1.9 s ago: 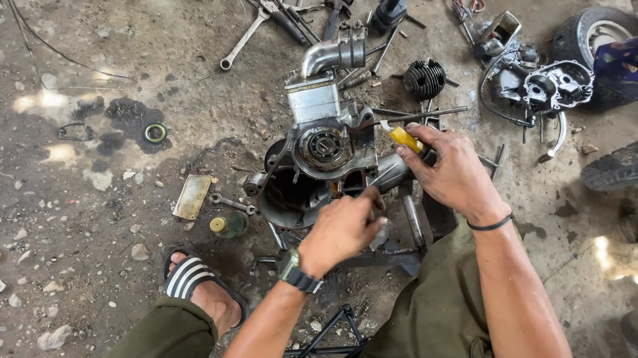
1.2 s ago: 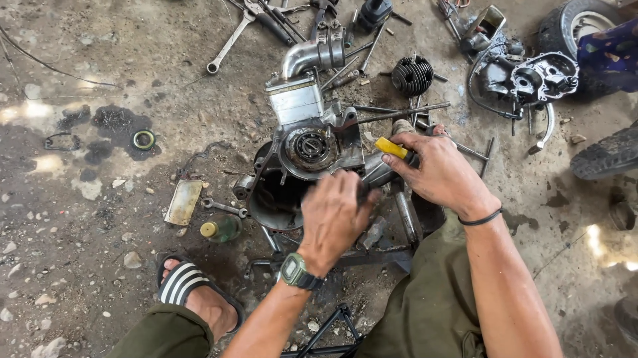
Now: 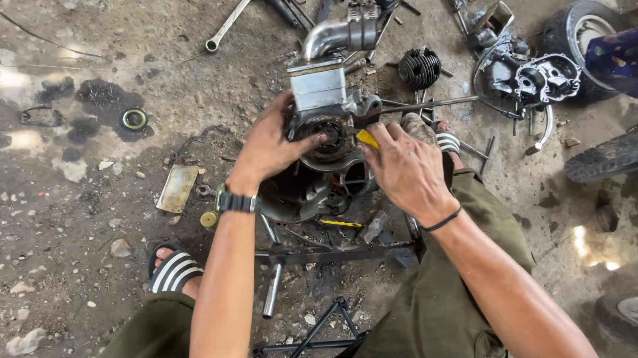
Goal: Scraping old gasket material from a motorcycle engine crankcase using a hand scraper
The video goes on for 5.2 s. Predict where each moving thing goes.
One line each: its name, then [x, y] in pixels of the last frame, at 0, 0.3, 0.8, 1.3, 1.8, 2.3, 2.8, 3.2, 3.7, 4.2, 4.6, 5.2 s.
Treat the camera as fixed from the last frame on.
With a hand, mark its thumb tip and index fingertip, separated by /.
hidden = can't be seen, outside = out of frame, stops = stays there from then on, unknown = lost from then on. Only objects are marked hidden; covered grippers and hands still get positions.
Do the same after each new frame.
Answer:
yellow-handled scraper knife: [369, 139] [357, 137] [352, 134] [353, 134] [350, 131] [343, 133] stops
left hand: [330, 137]/[300, 91] [332, 140]/[314, 83] [332, 137]/[312, 96] [331, 131]/[313, 92] [331, 125]/[313, 96] [327, 129]/[314, 91] stops
right hand: [366, 142]/[373, 135] [348, 137]/[370, 136] [342, 133]/[364, 129] [341, 130]/[366, 134] [345, 132]/[367, 139] [337, 133]/[355, 130] [336, 134]/[353, 125] [336, 135]/[355, 126] [335, 134]/[355, 133] [336, 134]/[355, 132] stops

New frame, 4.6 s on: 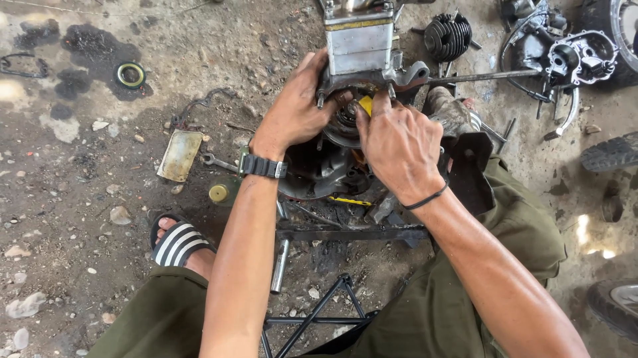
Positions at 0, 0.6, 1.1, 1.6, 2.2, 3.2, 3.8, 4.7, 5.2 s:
left hand: [348, 99]/[343, 47] [351, 100]/[344, 50] [353, 92]/[345, 62] [351, 102]/[339, 49] [350, 104]/[339, 55] [354, 100]/[340, 60] [344, 99]/[340, 61] [352, 101]/[344, 61] [357, 102]/[347, 61]
right hand: [365, 106]/[386, 99] [367, 106]/[388, 100] [367, 102]/[386, 104] [363, 104]/[386, 102] [360, 108]/[384, 105] [364, 106]/[381, 119] [362, 108]/[383, 104] [366, 105]/[388, 93] [367, 108]/[387, 107]

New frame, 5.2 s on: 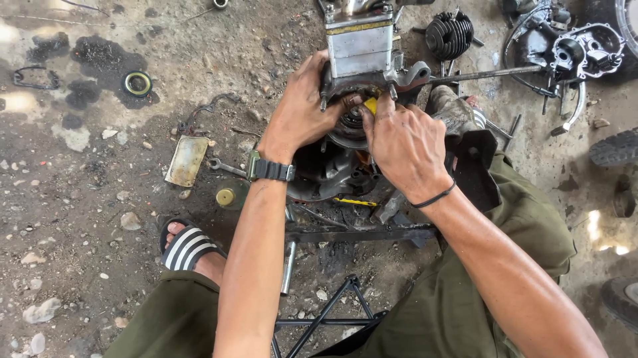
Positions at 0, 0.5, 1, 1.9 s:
left hand: [358, 101]/[347, 61] [360, 98]/[345, 64] [365, 95]/[342, 75] [364, 99]/[338, 73]

